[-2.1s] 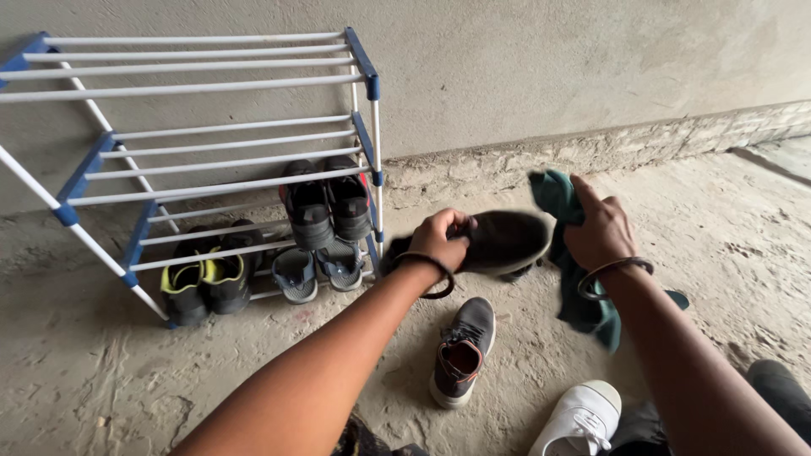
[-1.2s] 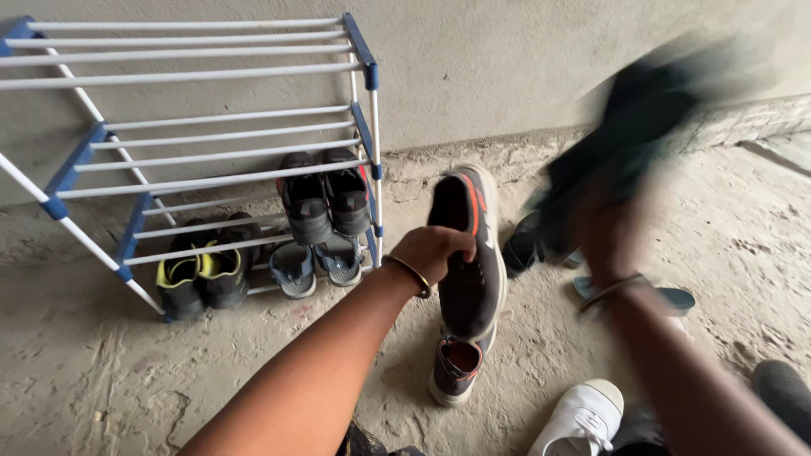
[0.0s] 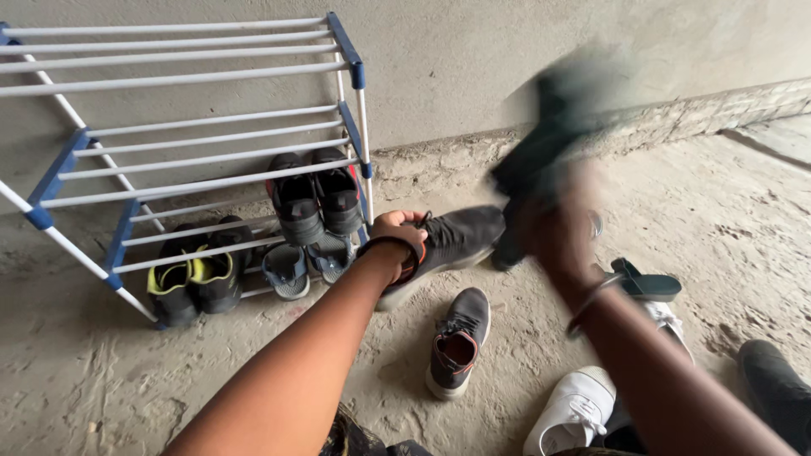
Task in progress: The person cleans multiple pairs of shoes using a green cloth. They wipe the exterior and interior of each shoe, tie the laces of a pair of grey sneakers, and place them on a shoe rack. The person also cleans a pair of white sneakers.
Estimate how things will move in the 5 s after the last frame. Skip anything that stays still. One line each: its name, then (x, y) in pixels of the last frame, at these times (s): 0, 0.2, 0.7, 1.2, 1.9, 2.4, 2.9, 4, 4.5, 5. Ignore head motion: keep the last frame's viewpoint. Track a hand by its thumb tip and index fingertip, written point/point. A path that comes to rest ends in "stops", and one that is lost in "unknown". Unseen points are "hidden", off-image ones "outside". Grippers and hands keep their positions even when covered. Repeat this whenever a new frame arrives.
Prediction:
green cloth: (551, 139) (507, 227) (494, 208) (439, 234) (539, 266) (530, 280) (472, 316) (521, 205) (488, 298) (466, 320)
grey sneaker with orange trim: (441, 250) (438, 256) (443, 253) (438, 234) (414, 257) (408, 299) (398, 309) stops
grey sneaker with orange trim: (457, 342) (457, 342) (457, 342) (457, 342) (457, 342) (457, 342) (463, 350) (455, 332) (451, 323) (446, 330)
left hand: (426, 234)/(428, 220) (426, 237)/(431, 223) (424, 220)/(424, 210) (400, 219)/(408, 220) (408, 234)/(405, 229) (411, 320)/(406, 314) (455, 358)/(451, 336) (431, 323)/(432, 326) (422, 313)/(422, 312) (416, 322)/(418, 313)
right hand: (544, 188)/(543, 158) (514, 237)/(508, 184) (507, 224)/(497, 177) (451, 275)/(420, 225) (547, 265)/(527, 230) (538, 277)/(512, 251) (489, 306)/(490, 290) (535, 227)/(534, 215) (499, 279)/(489, 260) (483, 338)/(467, 308)

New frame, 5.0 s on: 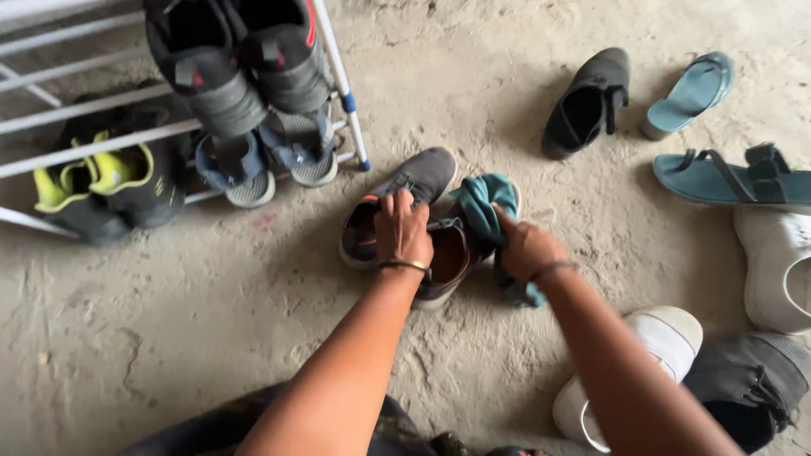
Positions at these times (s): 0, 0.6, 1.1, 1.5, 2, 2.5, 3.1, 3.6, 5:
green cloth: (492, 222) (528, 207) (506, 196) (456, 192) (529, 213) (489, 208) (483, 217) (553, 142) (628, 143)
grey sneaker with orange trim: (398, 203) (396, 194) (407, 193) (420, 209) (441, 205) (408, 186) (402, 190) (410, 190) (410, 190)
grey sneaker with orange trim: (459, 247) (458, 229) (450, 226) (457, 261) (469, 249) (468, 183) (462, 182) (485, 187) (557, 183)
left hand: (421, 225)/(424, 213) (418, 222)/(399, 197) (415, 222)/(426, 212) (428, 230)/(442, 225) (435, 220)/(443, 215) (440, 208)/(447, 204) (440, 222)/(444, 213) (487, 210)/(477, 196) (552, 173)/(557, 162)
right hand: (512, 248)/(495, 205) (528, 219)/(530, 185) (524, 216)/(517, 198) (473, 215)/(455, 187) (540, 179)/(542, 163) (517, 198)/(517, 178) (489, 255)/(481, 218) (572, 144)/(577, 107) (650, 166)/(631, 135)

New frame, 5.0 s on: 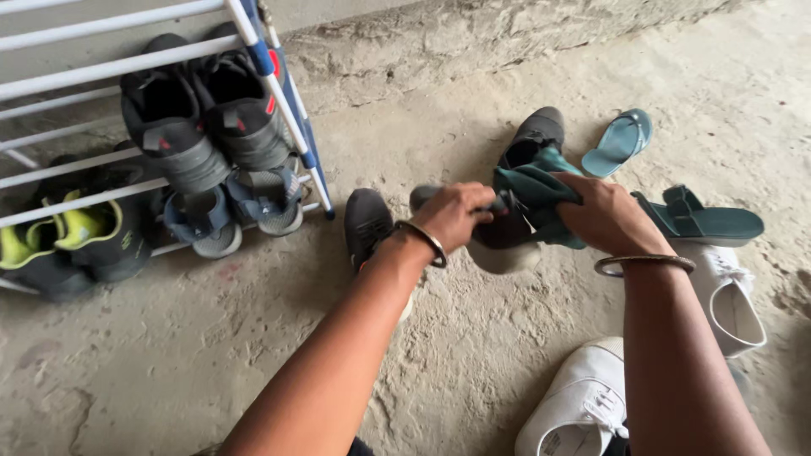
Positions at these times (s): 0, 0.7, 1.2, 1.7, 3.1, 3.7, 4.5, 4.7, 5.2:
green cloth: (542, 193) (550, 255) stops
grey sneaker with orange trim: (373, 238) (368, 234) (375, 248) (377, 244) (397, 234) (435, 165) (423, 244) stops
grey sneaker with orange trim: (488, 228) (454, 234) (450, 226) (445, 232) (488, 236) stops
left hand: (487, 219)/(490, 209) (392, 256)/(379, 230) (378, 266)/(353, 225) (370, 265)/(353, 224) (350, 239)/(341, 231) (345, 236)/(339, 226) (352, 236)/(349, 229) (364, 232)/(361, 224) (360, 229)/(357, 221)
right hand: (565, 211)/(550, 185) (428, 281)/(456, 261) (447, 232)/(444, 227) (453, 245)/(451, 244) (391, 293)/(403, 278) (427, 238)/(432, 239) (415, 263)/(439, 272) (414, 243)/(434, 270) (441, 227)/(442, 231)

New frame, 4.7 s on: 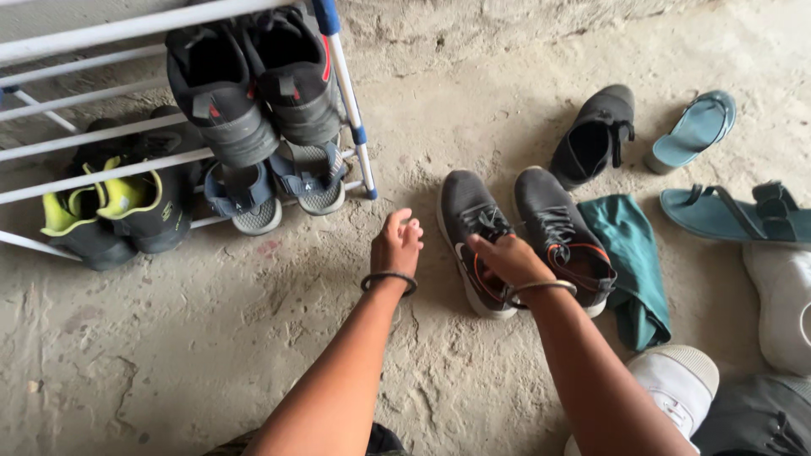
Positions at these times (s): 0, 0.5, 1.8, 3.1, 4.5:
grey sneaker with orange trim: (476, 239) (475, 242) (523, 238) (442, 245) (441, 250)
grey sneaker with orange trim: (563, 238) (563, 238) (563, 238) (552, 226) (580, 188)
left hand: (414, 223)/(410, 214) (410, 220)/(406, 211) (391, 171)/(393, 166) (434, 225)/(423, 206) (431, 215)/(424, 199)
right hand: (470, 239)/(488, 269) (498, 223)/(497, 227) (529, 228)/(523, 229) (565, 223)/(572, 221) (574, 203)/(565, 199)

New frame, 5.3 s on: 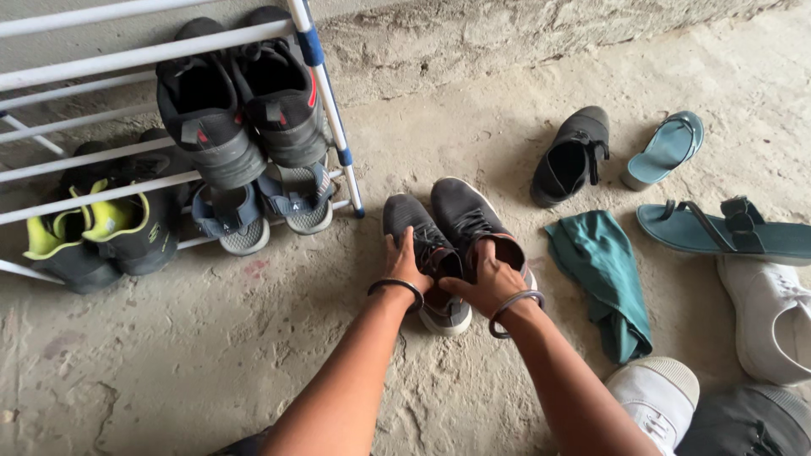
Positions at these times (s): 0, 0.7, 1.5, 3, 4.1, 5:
grey sneaker with orange trim: (426, 258) (446, 199) (417, 281) (412, 291) stops
grey sneaker with orange trim: (479, 241) (492, 194) (476, 276) (467, 311) stops
left hand: (430, 279)/(408, 224) (398, 212)/(388, 200) (417, 209)/(424, 185) (462, 287)/(473, 279) (455, 271)/(463, 270) (515, 206)/(518, 201)
right hand: (447, 286)/(486, 249) (501, 205)/(506, 208) (446, 308)/(453, 301) (513, 278)/(507, 270) (519, 279)/(523, 263) (499, 247)/(490, 251)

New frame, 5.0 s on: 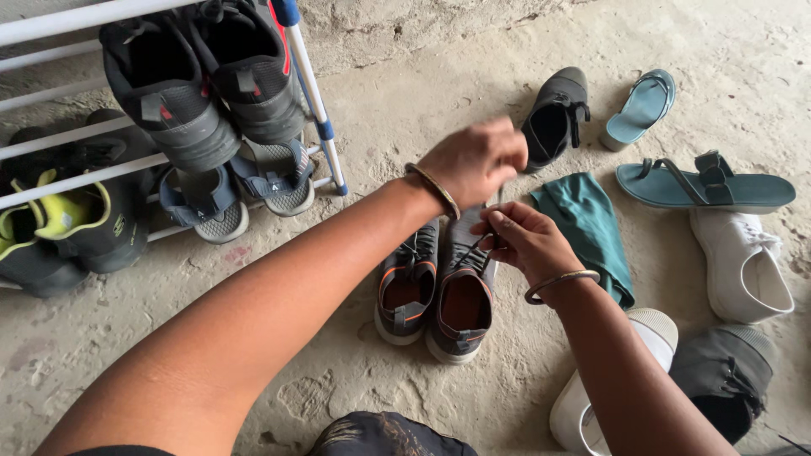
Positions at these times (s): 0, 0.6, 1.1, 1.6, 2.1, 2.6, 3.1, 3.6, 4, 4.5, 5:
grey sneaker with orange trim: (464, 281) (464, 281) (464, 281) (464, 281) (464, 281) (464, 281) (464, 279) (475, 270) (477, 273) stops
left hand: (512, 171)/(514, 166) (492, 227)/(494, 211) (490, 228)/(481, 229) (490, 219)/(479, 224) (428, 220)/(421, 226) (445, 251)/(453, 243) (468, 256)/(466, 251) (460, 252)/(457, 249) (479, 242)/(487, 241) (486, 240)/(484, 236) (489, 249)/(492, 242)
right hand: (497, 214)/(487, 219) (496, 204)/(493, 216) (499, 230)/(491, 233) (490, 230)/(497, 213) (544, 248)/(542, 277) (522, 263)/(525, 235) (502, 258)/(499, 258) (508, 269)/(507, 272) (509, 239)/(500, 241) (502, 243)/(500, 240) (494, 246)/(493, 238)

